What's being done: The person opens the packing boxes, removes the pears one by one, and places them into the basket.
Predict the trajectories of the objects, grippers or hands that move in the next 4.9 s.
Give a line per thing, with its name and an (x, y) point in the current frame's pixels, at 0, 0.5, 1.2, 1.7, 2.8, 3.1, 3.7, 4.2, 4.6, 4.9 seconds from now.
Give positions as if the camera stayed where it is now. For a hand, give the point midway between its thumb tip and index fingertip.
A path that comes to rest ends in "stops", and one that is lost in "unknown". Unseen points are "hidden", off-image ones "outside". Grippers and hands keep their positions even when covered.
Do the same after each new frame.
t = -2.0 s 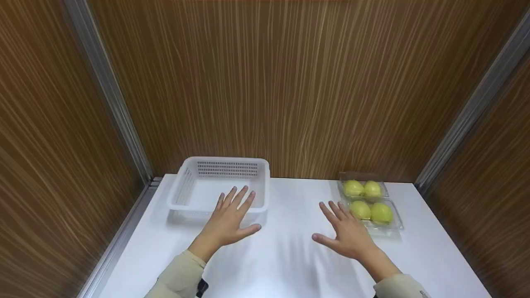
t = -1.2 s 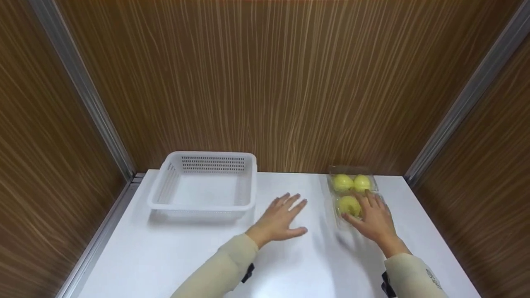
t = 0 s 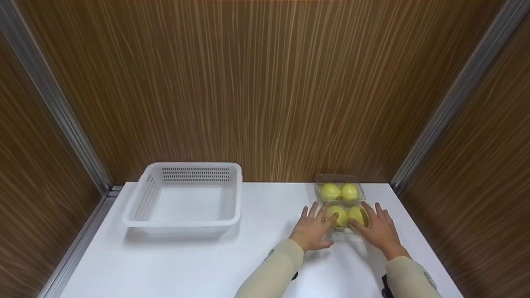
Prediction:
clear plastic clamshell box: (346, 220) (347, 219) (339, 223) (324, 228) (299, 237) (293, 240) (283, 245) (279, 249) stops
yellow pear: (336, 216) (337, 215) (328, 220) (314, 225) (290, 234) (284, 237) (274, 243) stops
yellow pear: (357, 217) (357, 216) (348, 220) (333, 223) (310, 232) (304, 235) (295, 241) (290, 245) stops
left hand: (340, 226) (345, 233) (334, 237) (322, 241) (304, 246) (297, 250) (286, 255) (281, 255) (287, 246) (286, 247)
right hand: (361, 210) (360, 212) (350, 216) (335, 219) (311, 229) (305, 233) (295, 245) (293, 248) stops

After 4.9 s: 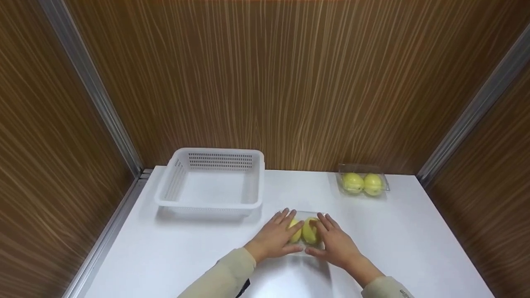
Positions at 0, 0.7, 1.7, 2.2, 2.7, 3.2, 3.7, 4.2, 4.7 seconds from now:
left hand: (308, 233) (307, 235) (305, 232) (301, 229) (299, 228) (298, 228) (292, 227) (292, 224) (291, 218)
right hand: (312, 234) (312, 234) (313, 229) (314, 230) (318, 229) (316, 229) (322, 229) (322, 228) (322, 222)

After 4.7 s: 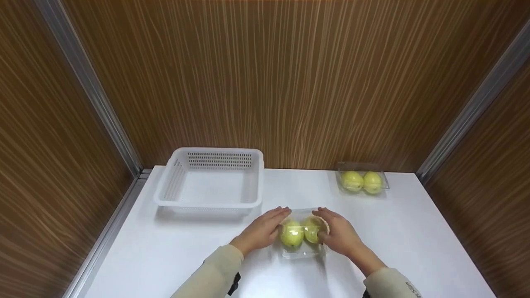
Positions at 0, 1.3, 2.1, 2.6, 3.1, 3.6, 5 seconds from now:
clear plastic clamshell box: (302, 233) (303, 223) (300, 222) (300, 227) (301, 227) (301, 226) (299, 214)
yellow pear: (291, 233) (291, 233) (291, 233) (291, 233) (291, 233) (293, 234) (290, 222)
left hand: (291, 216) (286, 199) (281, 202) (284, 208) (285, 206) (298, 228) (300, 221)
right hand: (322, 220) (329, 200) (328, 208) (327, 212) (326, 210) (335, 221) (325, 239)

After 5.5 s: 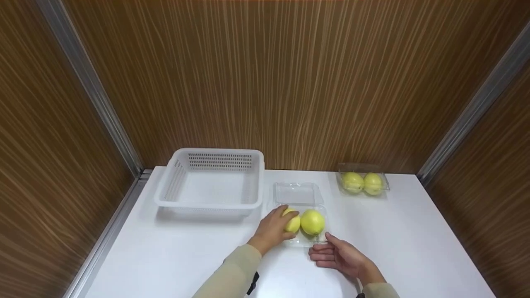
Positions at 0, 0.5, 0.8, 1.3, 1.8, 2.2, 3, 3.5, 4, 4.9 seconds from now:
yellow pear: (290, 221) (290, 220) (290, 221) (290, 221) (290, 221) (290, 222) (292, 215) (286, 212) (271, 206) (226, 183)
left hand: (301, 222) (299, 221) (299, 220) (301, 219) (300, 221) (303, 222) (301, 214) (296, 210) (281, 204) (236, 179)

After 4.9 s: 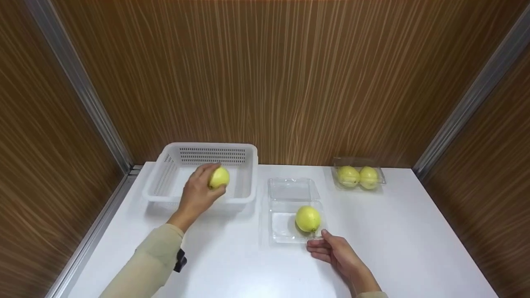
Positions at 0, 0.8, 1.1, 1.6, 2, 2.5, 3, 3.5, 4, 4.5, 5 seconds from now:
yellow pear: (218, 177) (186, 178) (181, 180) (175, 183) (174, 186) (176, 189) (179, 191) (177, 192) stops
left hand: (228, 172) (194, 171) (190, 175) (183, 177) (183, 181) (185, 183) (184, 183) (182, 187) (203, 176) (277, 193) (309, 215)

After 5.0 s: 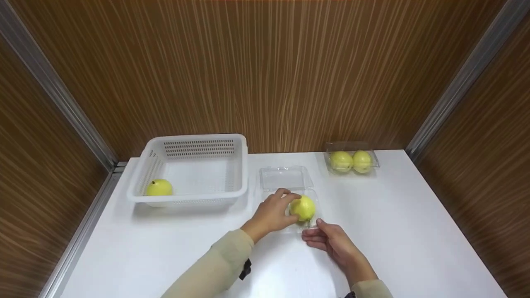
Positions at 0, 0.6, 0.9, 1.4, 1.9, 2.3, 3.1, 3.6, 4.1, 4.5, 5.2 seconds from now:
yellow pear: (302, 208) (303, 209) (302, 208) (302, 208) (301, 208) (301, 209) (291, 203) (279, 191) (239, 173) (213, 171) (186, 172)
left hand: (304, 204) (311, 204) (312, 207) (311, 206) (312, 207) (311, 207) (300, 200) (287, 186) (248, 168) (221, 166) (194, 167)

